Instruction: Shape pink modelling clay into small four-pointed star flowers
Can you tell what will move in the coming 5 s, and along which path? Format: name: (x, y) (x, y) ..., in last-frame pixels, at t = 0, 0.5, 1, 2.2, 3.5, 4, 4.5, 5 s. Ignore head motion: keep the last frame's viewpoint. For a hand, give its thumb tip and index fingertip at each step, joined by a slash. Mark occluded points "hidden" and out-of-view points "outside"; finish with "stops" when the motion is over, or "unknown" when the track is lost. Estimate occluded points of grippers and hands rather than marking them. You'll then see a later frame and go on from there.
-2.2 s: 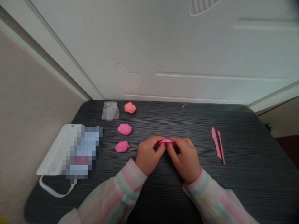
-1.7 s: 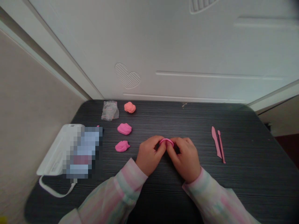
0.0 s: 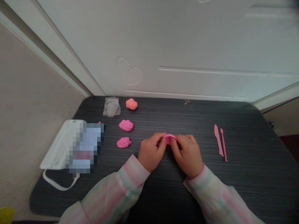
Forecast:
left hand: (166, 139)/(168, 135) (167, 138)/(169, 139) (167, 139)/(168, 140) (167, 140)/(169, 137) (165, 145)/(169, 144) stops
right hand: (171, 139)/(170, 143) (171, 139)/(170, 143) (171, 139)/(170, 142) (170, 140)/(169, 140) (172, 150)/(168, 143) (170, 147)/(168, 145) stops

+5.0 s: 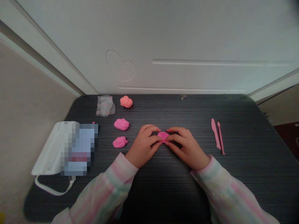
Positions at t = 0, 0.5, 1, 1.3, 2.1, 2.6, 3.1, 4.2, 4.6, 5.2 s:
left hand: (161, 142)/(165, 142) (163, 143)/(166, 141) (163, 145)/(165, 142) (164, 144)/(164, 144) (161, 145)/(164, 144) (162, 145)/(165, 144) (162, 146)/(164, 146) (163, 146)/(165, 145) (163, 146)/(165, 143) (165, 142)/(166, 133)

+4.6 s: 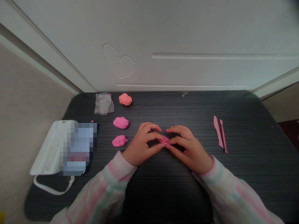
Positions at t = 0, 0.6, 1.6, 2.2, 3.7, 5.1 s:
left hand: (164, 145)/(165, 142) (166, 140)/(167, 132) (163, 135)/(168, 132) (162, 140)/(169, 132) (165, 142)/(169, 131) (165, 142)/(170, 135)

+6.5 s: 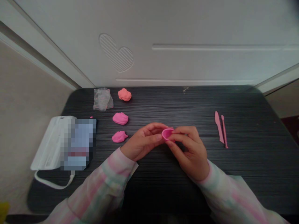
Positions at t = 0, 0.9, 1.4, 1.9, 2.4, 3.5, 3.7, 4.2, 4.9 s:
flattened pink clay piece: (167, 134) (167, 133) (167, 132) (166, 132) (166, 135) (166, 141) stops
left hand: (164, 136)/(167, 128) (164, 136)/(166, 125) (163, 134)/(166, 125) (162, 135)/(165, 124) (164, 136)/(165, 128) (166, 145)/(166, 143) (165, 143)/(165, 140) (166, 143)/(165, 141) (166, 145)/(165, 143)
right hand: (168, 142)/(167, 139) (168, 144)/(167, 139) (169, 142)/(167, 139) (167, 141)/(166, 140) (170, 142)/(169, 140) (173, 136)/(171, 143) (173, 136)/(173, 144) (173, 139)/(171, 144) (175, 144)/(170, 144)

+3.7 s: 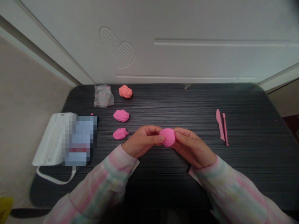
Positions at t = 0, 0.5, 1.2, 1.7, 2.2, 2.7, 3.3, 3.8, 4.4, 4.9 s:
flattened pink clay piece: (167, 137) (168, 138) (168, 138) (167, 136) (167, 131) (166, 131) (170, 129) (163, 133) (165, 131) (165, 129)
left hand: (166, 140)/(167, 137) (168, 140)/(166, 138) (167, 141)/(166, 140) (167, 140)/(165, 140) (169, 142)/(168, 134) (169, 140)/(169, 133) (165, 131)/(168, 124) (165, 131)/(167, 126) (164, 131)/(166, 127) (164, 130)/(166, 128)
right hand: (175, 133)/(175, 141) (175, 135)/(172, 141) (177, 140)/(171, 141) (173, 140)/(169, 139) (170, 138)/(168, 136) (168, 140)/(165, 137) (171, 138)/(170, 134) (179, 135)/(174, 125) (168, 133)/(167, 130) (166, 130)/(166, 132)

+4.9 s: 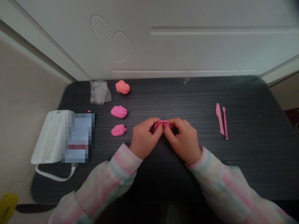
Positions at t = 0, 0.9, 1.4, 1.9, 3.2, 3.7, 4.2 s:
left hand: (162, 125)/(164, 124) (162, 126)/(164, 120) (160, 125)/(163, 123) (161, 125)/(164, 123) (162, 126)/(157, 133) (164, 127)/(158, 135) (164, 127)/(160, 134)

